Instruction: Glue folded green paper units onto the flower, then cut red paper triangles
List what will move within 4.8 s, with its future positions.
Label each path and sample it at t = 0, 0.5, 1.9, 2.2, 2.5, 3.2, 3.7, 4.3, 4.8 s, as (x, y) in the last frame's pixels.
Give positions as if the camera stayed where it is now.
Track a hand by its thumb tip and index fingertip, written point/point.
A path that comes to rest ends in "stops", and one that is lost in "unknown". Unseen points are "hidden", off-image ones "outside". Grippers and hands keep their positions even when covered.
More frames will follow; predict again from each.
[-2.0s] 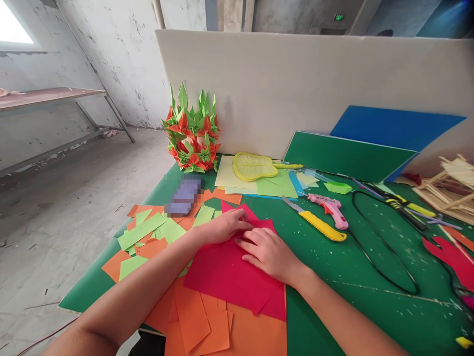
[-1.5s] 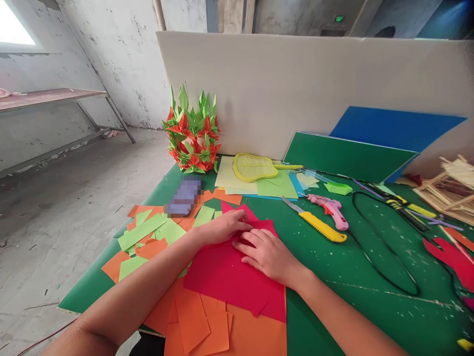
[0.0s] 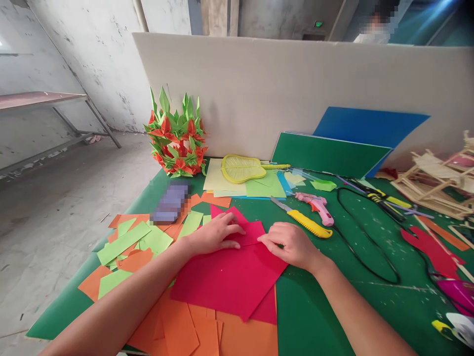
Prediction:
yellow utility knife: (304, 221) (292, 212) (276, 226) (275, 229) (275, 229) (274, 232) (273, 231) (270, 233) (267, 234)
left hand: (241, 245)/(245, 235) (241, 246)/(245, 233) (239, 235)/(242, 230) (236, 227)/(244, 227) (235, 228)/(243, 226) (236, 228)/(245, 224) (237, 235)/(248, 224) stops
right hand: (265, 238)/(270, 250) (284, 219)/(286, 227) (277, 228)/(266, 221) (278, 228)/(268, 224) (279, 229)/(266, 223) (279, 231)/(267, 227) (278, 231)/(265, 225) (276, 234)/(263, 227) (273, 236)/(259, 229)

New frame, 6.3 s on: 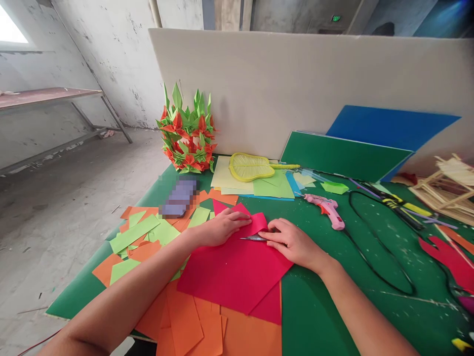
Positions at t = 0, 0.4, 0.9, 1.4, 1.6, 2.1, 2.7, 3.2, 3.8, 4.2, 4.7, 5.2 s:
yellow utility knife: (260, 238) (255, 239) (251, 240) (251, 240) (252, 240) (236, 251) (284, 216) (292, 222) stops
folded red paper triangle: (251, 223) (251, 224) (250, 224) (249, 222) (249, 221) (248, 223) (249, 224) (251, 229) (253, 220) (266, 199) (276, 193) (277, 193)
red paper strip: hidden hidden hidden hidden hidden hidden hidden hidden (232, 228) (190, 231) (175, 233) (181, 229)
left hand: (240, 227)/(256, 224) (238, 227)/(255, 226) (241, 226)/(247, 231) (229, 226)/(246, 231) (230, 226)/(248, 231) (229, 226)/(247, 231) (240, 244)/(250, 215) (241, 235)/(250, 217) (228, 210)/(231, 209) (195, 227)/(192, 228) (183, 224)/(188, 224) (187, 218)/(189, 221)
right hand: (269, 241)/(256, 235) (263, 242)/(250, 235) (260, 243)/(248, 236) (259, 243)/(248, 235) (259, 243)/(247, 236) (248, 254)/(236, 245) (288, 220)/(282, 211) (273, 227)/(262, 220) (274, 223)/(268, 218) (293, 212)/(286, 206) (281, 219)/(277, 210) (258, 249)/(251, 225)

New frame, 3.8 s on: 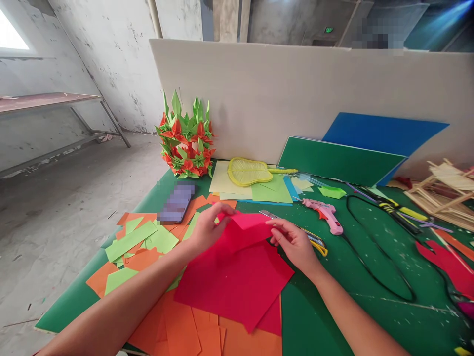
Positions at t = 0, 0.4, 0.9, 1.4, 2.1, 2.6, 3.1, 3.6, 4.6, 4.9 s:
folded red paper triangle: (252, 226) (264, 204) (275, 198) stops
red paper strip: (231, 235) (189, 239) (174, 241) (180, 237) (223, 199) (222, 195) stops
red rectangular paper sheet: (246, 277) (246, 277) (246, 277) (246, 277) (245, 262) (246, 277) (247, 279) (248, 279) (245, 221) (241, 211)
left hand: (227, 215)/(230, 215) (194, 233)/(191, 235) (181, 231)/(187, 230) (186, 225)/(188, 227) (213, 203)/(217, 194) (232, 219)/(232, 199) (240, 256)/(248, 219) (241, 250)/(250, 227) (234, 213)/(233, 208) (234, 217)/(233, 209)
right hand: (274, 229)/(268, 223) (292, 218)/(285, 212) (281, 225)/(276, 215) (258, 256)/(250, 230) (261, 249)/(251, 228) (264, 242)/(257, 223) (260, 249)/(253, 226) (261, 250)/(255, 223) (259, 260)/(258, 227) (266, 243)/(260, 243)

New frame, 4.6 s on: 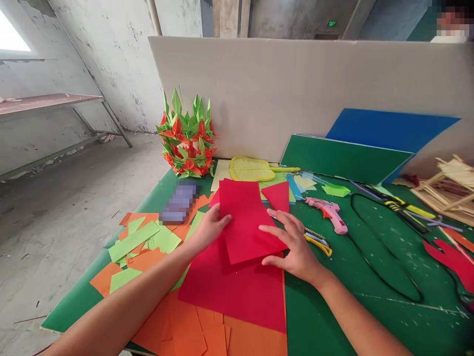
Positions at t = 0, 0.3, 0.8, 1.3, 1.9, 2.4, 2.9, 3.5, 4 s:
red rectangular paper sheet: (248, 222) (244, 211) (247, 224) (255, 241) (257, 215) (264, 227) (262, 230) (254, 233) (253, 233)
left hand: (236, 213)/(235, 207) (236, 217)/(235, 208) (233, 214)/(231, 206) (250, 234)/(253, 235) (244, 220)/(239, 217) (251, 232)/(247, 241) (247, 233)/(245, 235) (240, 236)/(243, 233) (238, 233)/(243, 233)
right hand: (262, 260)/(260, 227) (268, 242)/(263, 243) (276, 242)/(263, 241) (263, 243)/(265, 235) (277, 232)/(284, 244) (275, 228)/(276, 212) (281, 222)/(286, 206) (256, 259)/(243, 244) (255, 262)/(243, 246)

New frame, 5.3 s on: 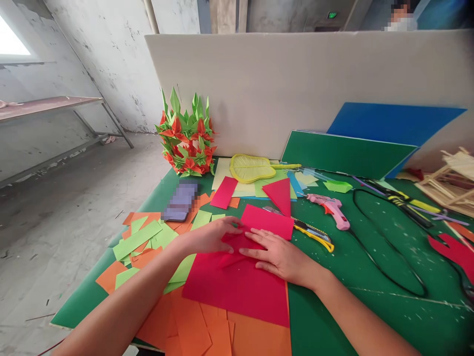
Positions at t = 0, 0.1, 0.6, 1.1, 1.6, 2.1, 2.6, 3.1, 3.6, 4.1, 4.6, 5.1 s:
red rectangular paper sheet: (254, 231) (253, 232) (253, 234) (253, 234) (254, 234) (253, 234) (255, 235) (255, 235) (256, 233) (266, 216) (273, 211) (283, 204)
left hand: (234, 251)/(245, 239) (234, 252)/(247, 238) (230, 267)/(247, 232) (223, 272)/(245, 230) (222, 270)/(246, 230) (223, 270)/(246, 229) (223, 272)/(247, 231) (226, 277)/(225, 253) (246, 257)/(239, 230) (240, 230)/(237, 232) (247, 235)/(245, 234) (247, 228)/(242, 224)
right hand: (255, 266)/(239, 251) (253, 270)/(238, 254) (243, 287)/(226, 266) (248, 262)/(252, 265) (284, 236)/(283, 241) (272, 247)/(282, 263) (292, 238)/(310, 257) (291, 236)/(304, 252) (277, 230)/(277, 208) (293, 219)/(306, 194) (276, 231)/(273, 233) (281, 228)/(278, 227)

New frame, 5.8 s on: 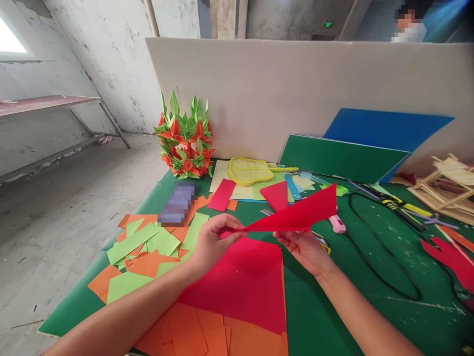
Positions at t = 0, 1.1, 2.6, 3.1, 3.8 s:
red rectangular paper sheet: (296, 215) (267, 300) (272, 297) (274, 298) (273, 289)
left hand: (246, 233)/(239, 232) (248, 236)/(240, 221) (246, 225)/(240, 228) (244, 220)/(238, 228) (241, 221)/(237, 225)
right hand: (287, 229)/(285, 226) (291, 237)/(265, 234) (262, 253)/(275, 267) (262, 254)/(280, 266) (265, 249)/(271, 260)

